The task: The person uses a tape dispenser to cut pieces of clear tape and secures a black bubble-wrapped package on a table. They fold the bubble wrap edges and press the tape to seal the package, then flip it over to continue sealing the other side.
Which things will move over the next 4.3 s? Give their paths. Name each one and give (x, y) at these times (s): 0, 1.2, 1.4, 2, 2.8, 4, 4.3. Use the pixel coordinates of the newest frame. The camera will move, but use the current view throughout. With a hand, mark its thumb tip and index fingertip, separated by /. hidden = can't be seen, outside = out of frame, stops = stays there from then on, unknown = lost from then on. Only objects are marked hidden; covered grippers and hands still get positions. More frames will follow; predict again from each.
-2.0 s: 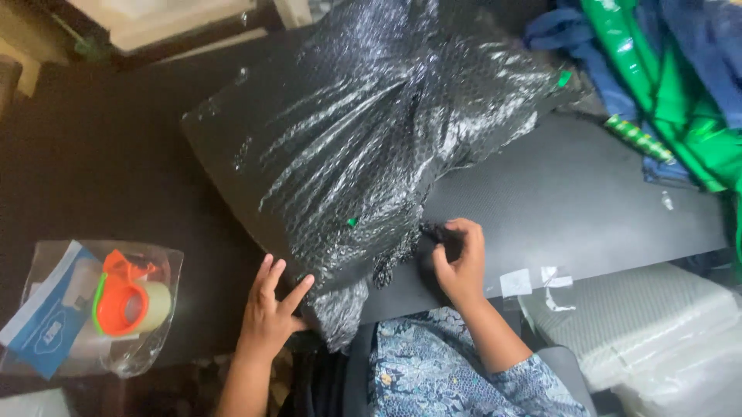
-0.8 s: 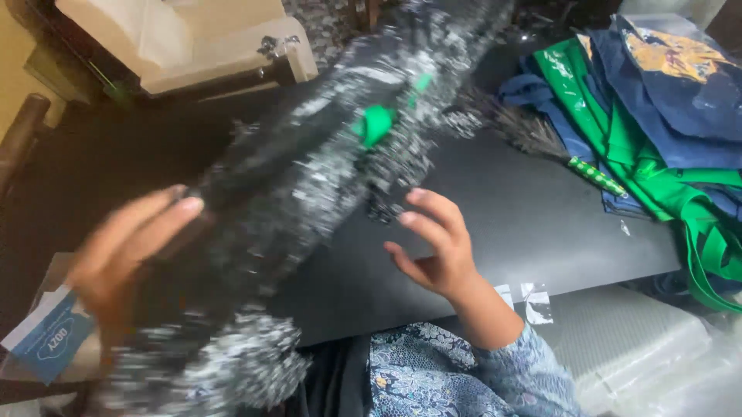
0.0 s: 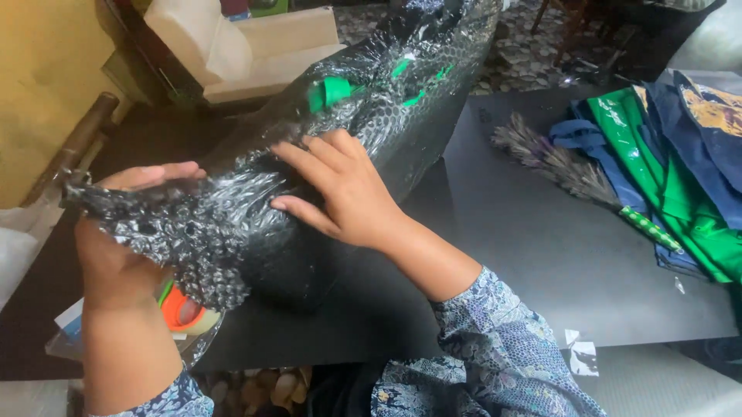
black bubble-wrapped package: (330, 162) (331, 139) (329, 142) (344, 137) (354, 134) (358, 126) (389, 145)
left hand: (190, 250)/(158, 179) (158, 193)/(191, 171) (143, 203)/(173, 181) (239, 165)/(216, 161) (248, 200)/(252, 202) (240, 208)/(240, 186) (278, 246)/(281, 244)
right hand: (278, 203)/(275, 150) (261, 205)/(255, 176) (249, 214)/(251, 178) (255, 213)/(255, 162) (268, 191)/(278, 174) (295, 178)/(301, 172) (343, 224)/(354, 202)

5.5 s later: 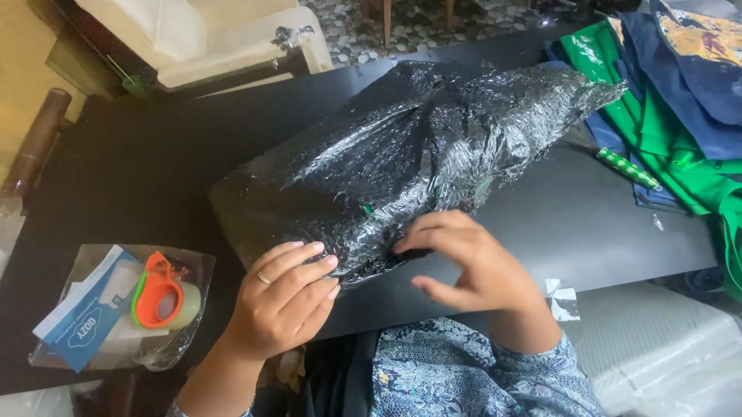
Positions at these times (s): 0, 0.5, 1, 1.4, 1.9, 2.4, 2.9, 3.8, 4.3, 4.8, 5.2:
black bubble-wrapped package: (406, 162) (395, 165) (388, 161) (393, 160) (393, 161) (391, 167) (386, 165) (381, 173) (383, 179) stops
piece of clear tape: (562, 301) (562, 301) (562, 301) (562, 301) (562, 301) (562, 301) (565, 298) (569, 295) (516, 320) hidden hidden
left hand: (333, 282)/(333, 283) (326, 287)/(328, 285) (341, 293)/(343, 293) (351, 299)/(338, 285) (347, 296)/(338, 285) stops
right hand: (415, 276)/(403, 248) (378, 269)/(381, 264) (373, 268)/(367, 258) (378, 271)/(367, 262) (381, 275)/(368, 262) (378, 277)/(367, 263) (524, 258)/(551, 233) (587, 313)/(606, 311) (496, 309)/(496, 307) (352, 311)/(358, 312) (353, 296)/(356, 299)

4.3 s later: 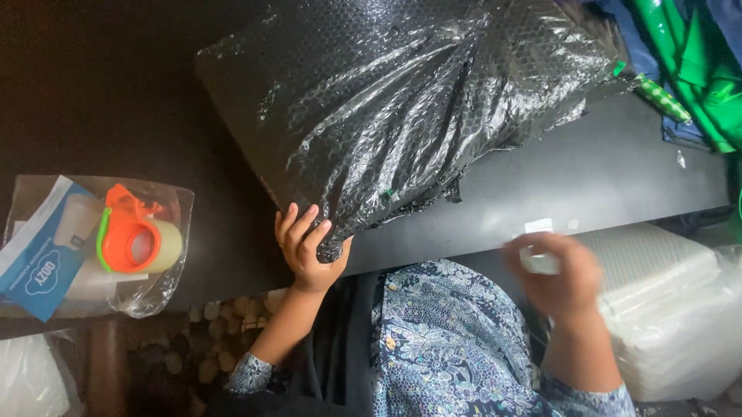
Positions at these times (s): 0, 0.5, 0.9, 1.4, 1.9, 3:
black bubble-wrapped package: (400, 98) (400, 104) (402, 102) (400, 101) (408, 91) (360, 99)
left hand: (349, 234)/(329, 225) (350, 236)/(330, 221) (349, 234)/(330, 222) (349, 232)/(330, 221) (355, 234)/(331, 220) (263, 218)/(246, 191)
right hand: (514, 250)/(516, 248) (364, 254)/(370, 255) (365, 239)/(368, 241) (364, 237)/(362, 232) (362, 238)/(361, 226) (512, 237)/(533, 184)

